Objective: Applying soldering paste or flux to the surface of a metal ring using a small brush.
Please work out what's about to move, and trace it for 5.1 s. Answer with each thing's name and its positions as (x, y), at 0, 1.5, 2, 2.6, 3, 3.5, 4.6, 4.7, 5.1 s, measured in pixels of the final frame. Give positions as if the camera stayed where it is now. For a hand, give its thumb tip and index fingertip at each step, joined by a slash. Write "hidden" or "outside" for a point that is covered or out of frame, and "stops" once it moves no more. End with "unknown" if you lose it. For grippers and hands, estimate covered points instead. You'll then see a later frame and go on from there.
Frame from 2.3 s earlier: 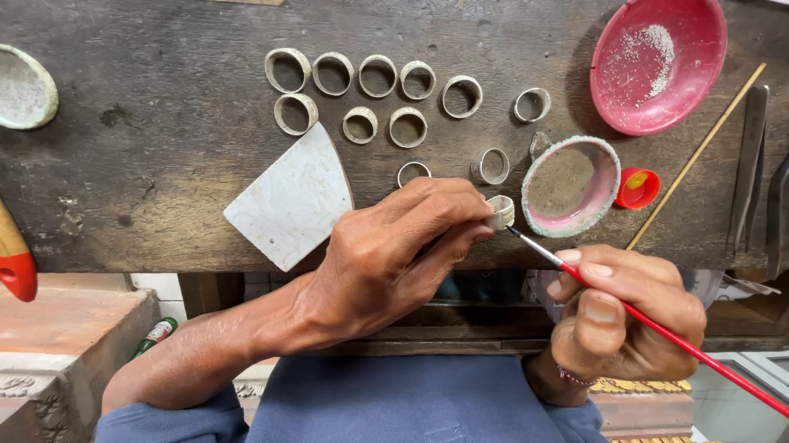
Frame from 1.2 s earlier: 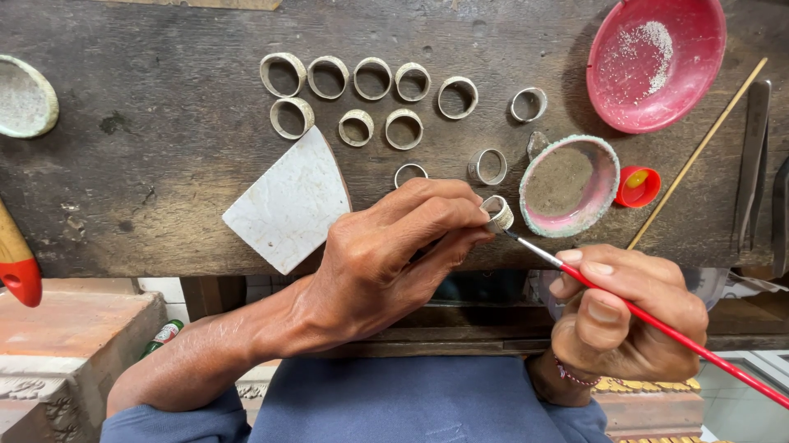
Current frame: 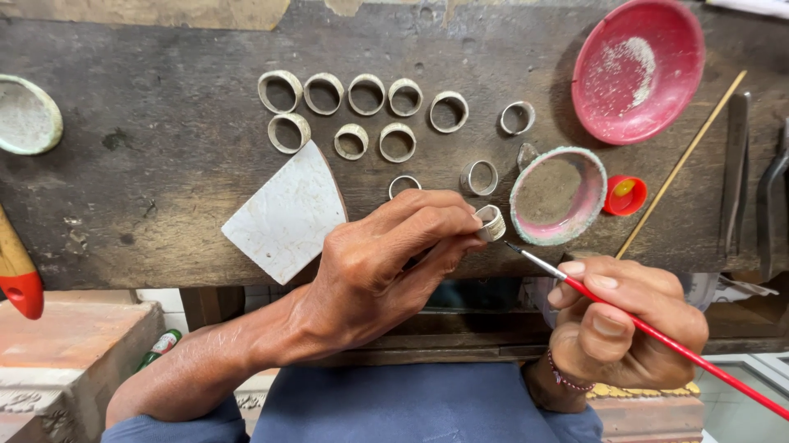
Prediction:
patterned silver ring: (491, 223) (479, 241) (479, 240) (484, 236) stops
thin red-handled paintbrush: (646, 329) (637, 344) (670, 314) (669, 292) (666, 290) (667, 308) (629, 334) (632, 336) (673, 296)
left hand: (471, 239)/(475, 228) (457, 246)/(468, 227) (455, 244)/(471, 222) (456, 239)/(472, 221) (456, 239)/(472, 221) (453, 237)/(470, 223) (456, 249)/(468, 230) (455, 247)/(471, 231) (456, 243)/(468, 226)
right hand: (614, 310)/(608, 287) (615, 319)/(606, 294) (639, 285)/(637, 270) (611, 245)/(611, 230) (608, 241)/(607, 230) (630, 278)/(628, 266) (582, 297)/(585, 288) (588, 299)/(592, 293) (624, 253)/(628, 243)

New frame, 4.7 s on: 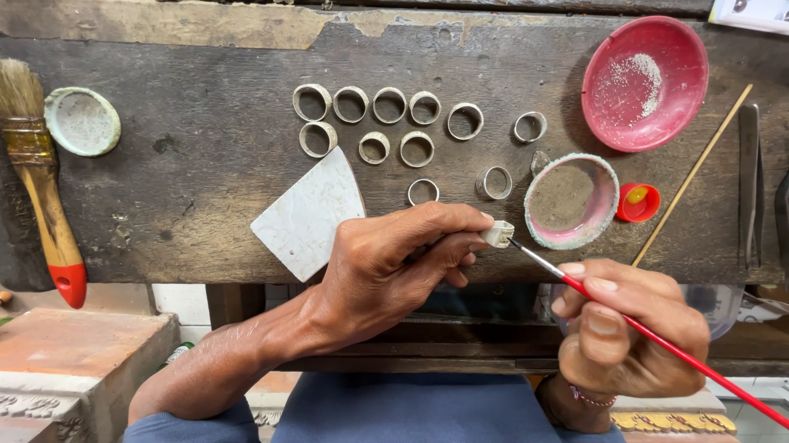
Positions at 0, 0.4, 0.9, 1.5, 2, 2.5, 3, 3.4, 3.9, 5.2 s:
thin red-handled paintbrush: (648, 333) (690, 295) (681, 290) (677, 285) (674, 310) (651, 333) (645, 333) (644, 330) (658, 324) (666, 292)
right hand: (603, 296)/(607, 293) (638, 252)/(642, 245) (626, 243)/(629, 232) (622, 242)/(624, 231) (640, 287)/(637, 274) (609, 302)/(611, 296) (599, 296)/(601, 292) (602, 296)/(606, 292) (622, 297)/(625, 284) (621, 247)/(623, 239)

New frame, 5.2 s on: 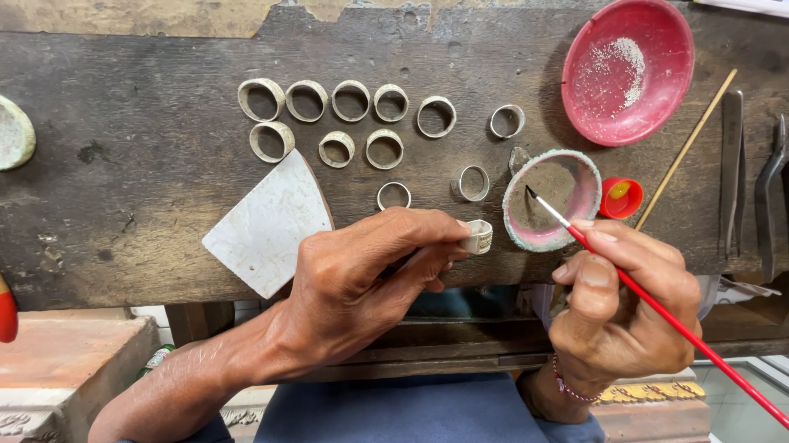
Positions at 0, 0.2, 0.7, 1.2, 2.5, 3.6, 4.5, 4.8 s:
thin red-handled paintbrush: (648, 299) (650, 299) (666, 299) (631, 341) stops
right hand: (602, 251)/(604, 243) (609, 256)/(612, 245) (639, 278)/(631, 266) (596, 310)/(599, 304) (585, 302)/(592, 298) (586, 304)/(591, 299) (585, 307)/(589, 301) (585, 310)/(588, 304)

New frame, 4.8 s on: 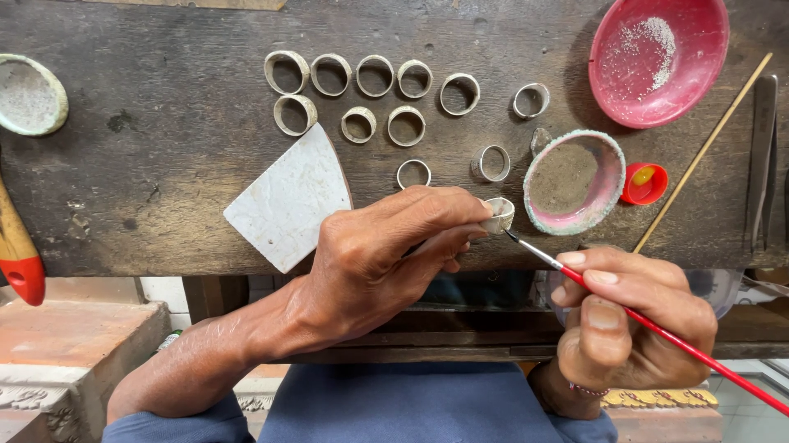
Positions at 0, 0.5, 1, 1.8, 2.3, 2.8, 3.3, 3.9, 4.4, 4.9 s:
thin red-handled paintbrush: (647, 322) (650, 320) (650, 323) (650, 324) (650, 324) (650, 321) (675, 309) (680, 279) (674, 273) (674, 298)
left hand: (467, 231)/(481, 217) (467, 233)/(481, 219) (467, 231)/(481, 218) (466, 231)/(481, 219) (467, 234)/(481, 217) (469, 233)/(482, 217) (466, 229)/(480, 214) (469, 221)/(477, 199) (469, 221)/(477, 199) (471, 221)/(471, 206)
right hand: (605, 290)/(609, 285) (613, 287)/(613, 282) (610, 290)/(615, 287) (613, 292)/(615, 289) (613, 293)/(616, 290) (613, 289)/(613, 284) (642, 282)/(639, 273) (632, 238)/(633, 227) (629, 231)/(627, 223) (648, 277)/(645, 265)

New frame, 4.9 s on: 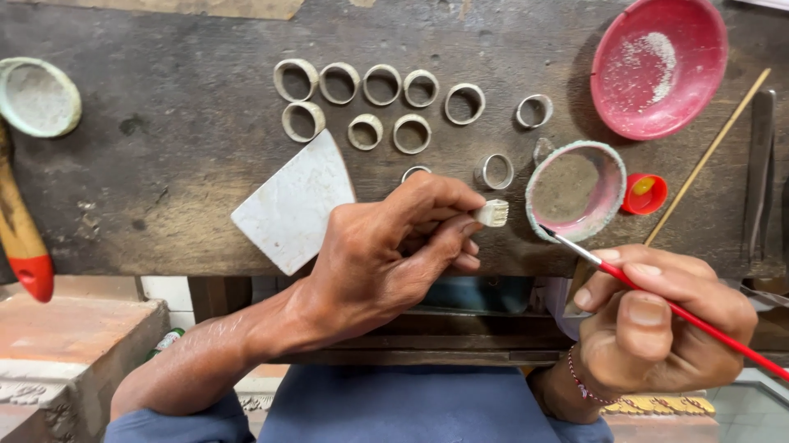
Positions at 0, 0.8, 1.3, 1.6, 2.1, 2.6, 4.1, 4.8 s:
patterned silver ring: (493, 213) (496, 219) (495, 220) (496, 219) (498, 220) (515, 247) (512, 251) (507, 234)
thin red-handled paintbrush: (672, 308) (644, 321) (641, 320) (642, 320) (650, 329) (610, 292) (578, 278) (714, 299)
left hand: (474, 228)/(475, 214) (468, 228)/(478, 219) (466, 229)/(479, 218) (467, 227)/(480, 217) (468, 229)/(480, 216) (492, 256)/(495, 233) (489, 257)/(498, 237) (480, 241)/(491, 225)
right hand: (646, 287)/(644, 275) (605, 288)/(608, 282) (605, 289)/(608, 284) (608, 292)/(611, 287) (612, 300)/(616, 293) (557, 286)/(592, 249) (524, 262)/(558, 239) (671, 257)/(675, 236)

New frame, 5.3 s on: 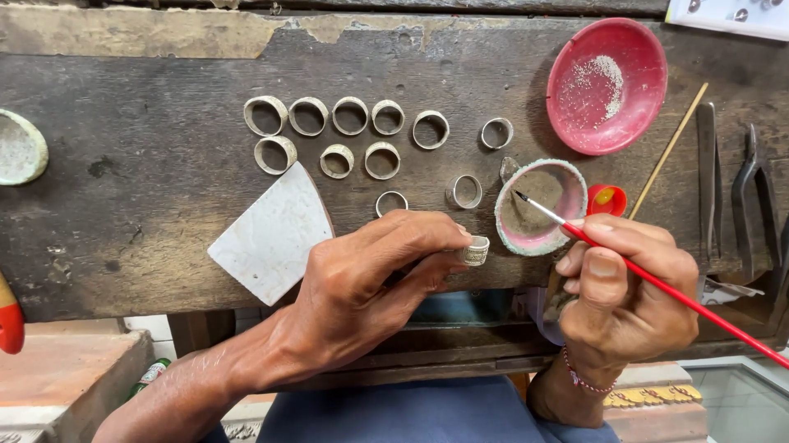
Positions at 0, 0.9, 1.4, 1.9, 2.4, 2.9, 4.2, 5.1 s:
thin red-handled paintbrush: (651, 279) (646, 278) (616, 332) (616, 337) (615, 336) (625, 331) (634, 295) (607, 344)
right hand: (606, 248)/(602, 237) (616, 260)/(611, 244) (589, 307)/(588, 301) (581, 306)/(582, 301) (585, 304)/(582, 302) (599, 305)/(598, 299) (591, 259)/(595, 240) (575, 320)/(586, 312)

